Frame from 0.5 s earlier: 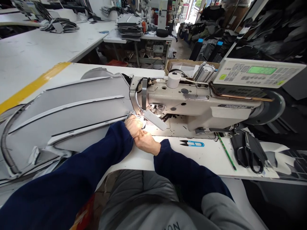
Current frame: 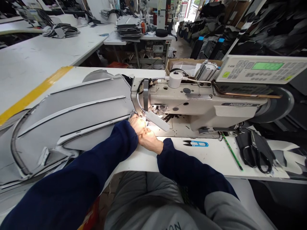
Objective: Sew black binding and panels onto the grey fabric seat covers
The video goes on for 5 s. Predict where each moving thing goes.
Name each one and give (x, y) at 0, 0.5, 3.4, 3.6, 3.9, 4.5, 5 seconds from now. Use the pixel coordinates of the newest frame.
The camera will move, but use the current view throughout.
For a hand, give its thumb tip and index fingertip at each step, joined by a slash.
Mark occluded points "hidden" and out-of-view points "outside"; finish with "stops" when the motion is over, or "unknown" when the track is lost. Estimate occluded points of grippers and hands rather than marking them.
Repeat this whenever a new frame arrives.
grey and black seat cover with sewn back panel: (77, 123) (75, 124) hidden (53, 127) (71, 126) (75, 130) (76, 130)
right hand: (143, 136)/(142, 136) (143, 134)/(141, 130) unknown

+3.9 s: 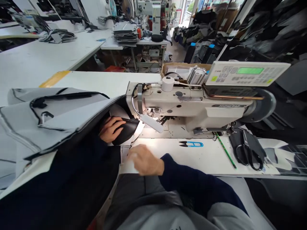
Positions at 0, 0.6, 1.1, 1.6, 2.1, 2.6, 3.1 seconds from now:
grey and black seat cover with sewn back panel: (67, 131) (71, 135) (71, 135) (70, 134) (70, 137) (70, 138) (72, 140)
left hand: (123, 129)/(126, 125) (137, 133)/(141, 130) (136, 130)/(141, 132) (138, 130)/(143, 130) (138, 132)/(143, 130) (140, 130)/(141, 130) (134, 133)/(140, 131)
right hand: (132, 164)/(124, 162) (140, 139)/(141, 143) (146, 134)/(144, 136) (146, 131)/(144, 134) (142, 138)/(144, 142) (144, 135)/(143, 139) (145, 140)/(142, 140)

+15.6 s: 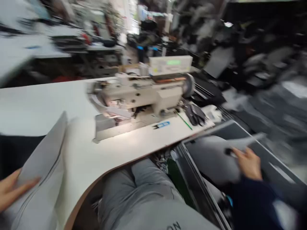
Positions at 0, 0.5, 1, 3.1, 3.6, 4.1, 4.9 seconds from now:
grey fabric panel with black tabs: hidden hidden (19, 177) (37, 184) (68, 169) (63, 169) (65, 167)
large black scissors: (194, 114) (194, 114) (194, 114) (200, 116) (127, 175) (129, 177) (132, 179)

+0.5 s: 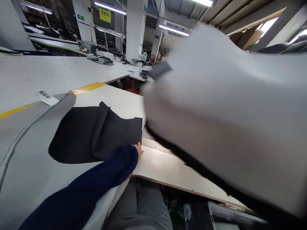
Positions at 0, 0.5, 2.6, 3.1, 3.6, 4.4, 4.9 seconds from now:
grey and black seat cover with open back: (72, 150) (60, 153) stops
grey fabric panel with black tabs: hidden (107, 143) (108, 154) (123, 156) (121, 154) stops
large black scissors: (234, 183) (234, 183) (243, 190) (155, 195) (157, 199) (155, 203) (163, 202)

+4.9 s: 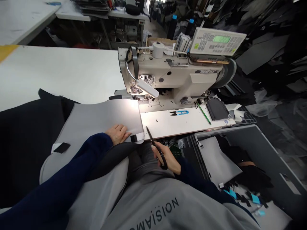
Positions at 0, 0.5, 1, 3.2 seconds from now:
grey and black seat cover with open back: (24, 157) (24, 157) (24, 157) (23, 142)
grey fabric panel with black tabs: (96, 131) (80, 136) (77, 138) (93, 147)
large black scissors: (158, 150) (178, 112) stops
left hand: (130, 133)/(124, 132) (97, 119)/(97, 122) (109, 124)/(104, 126) (125, 101)/(124, 103)
right hand: (153, 146)/(150, 146) (159, 125)/(160, 117) (161, 144)/(158, 142) unknown

